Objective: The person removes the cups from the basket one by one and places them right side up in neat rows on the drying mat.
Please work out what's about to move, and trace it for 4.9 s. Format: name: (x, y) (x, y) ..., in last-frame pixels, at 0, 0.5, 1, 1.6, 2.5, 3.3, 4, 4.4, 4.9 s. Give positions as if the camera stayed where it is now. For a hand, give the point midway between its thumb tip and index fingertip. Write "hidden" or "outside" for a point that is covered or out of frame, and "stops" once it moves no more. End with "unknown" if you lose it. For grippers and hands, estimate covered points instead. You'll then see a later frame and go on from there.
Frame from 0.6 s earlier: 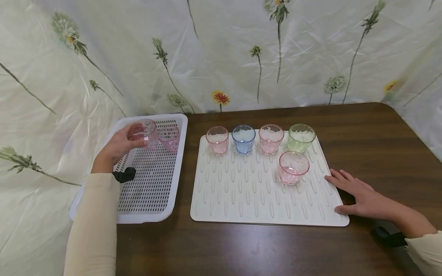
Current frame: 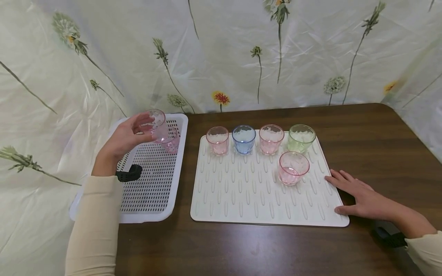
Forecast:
pink transparent cup: (153, 126) (178, 122) (215, 132) (254, 159) (261, 167) stops
left hand: (164, 125) (187, 121) (226, 133) (261, 158) (268, 166) (269, 167) (241, 159) (198, 149) (165, 136)

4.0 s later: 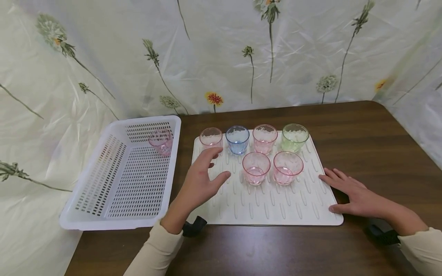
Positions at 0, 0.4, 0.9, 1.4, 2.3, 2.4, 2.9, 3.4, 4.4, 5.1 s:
pink transparent cup: (162, 143) (162, 143) (162, 143) (162, 143) (160, 142) (160, 141) (160, 142) (159, 141) (156, 109) (194, 128)
left hand: (235, 160) (190, 151) (157, 138) (158, 141) (171, 140) (173, 140) (173, 141) (169, 138) (167, 110) (209, 129)

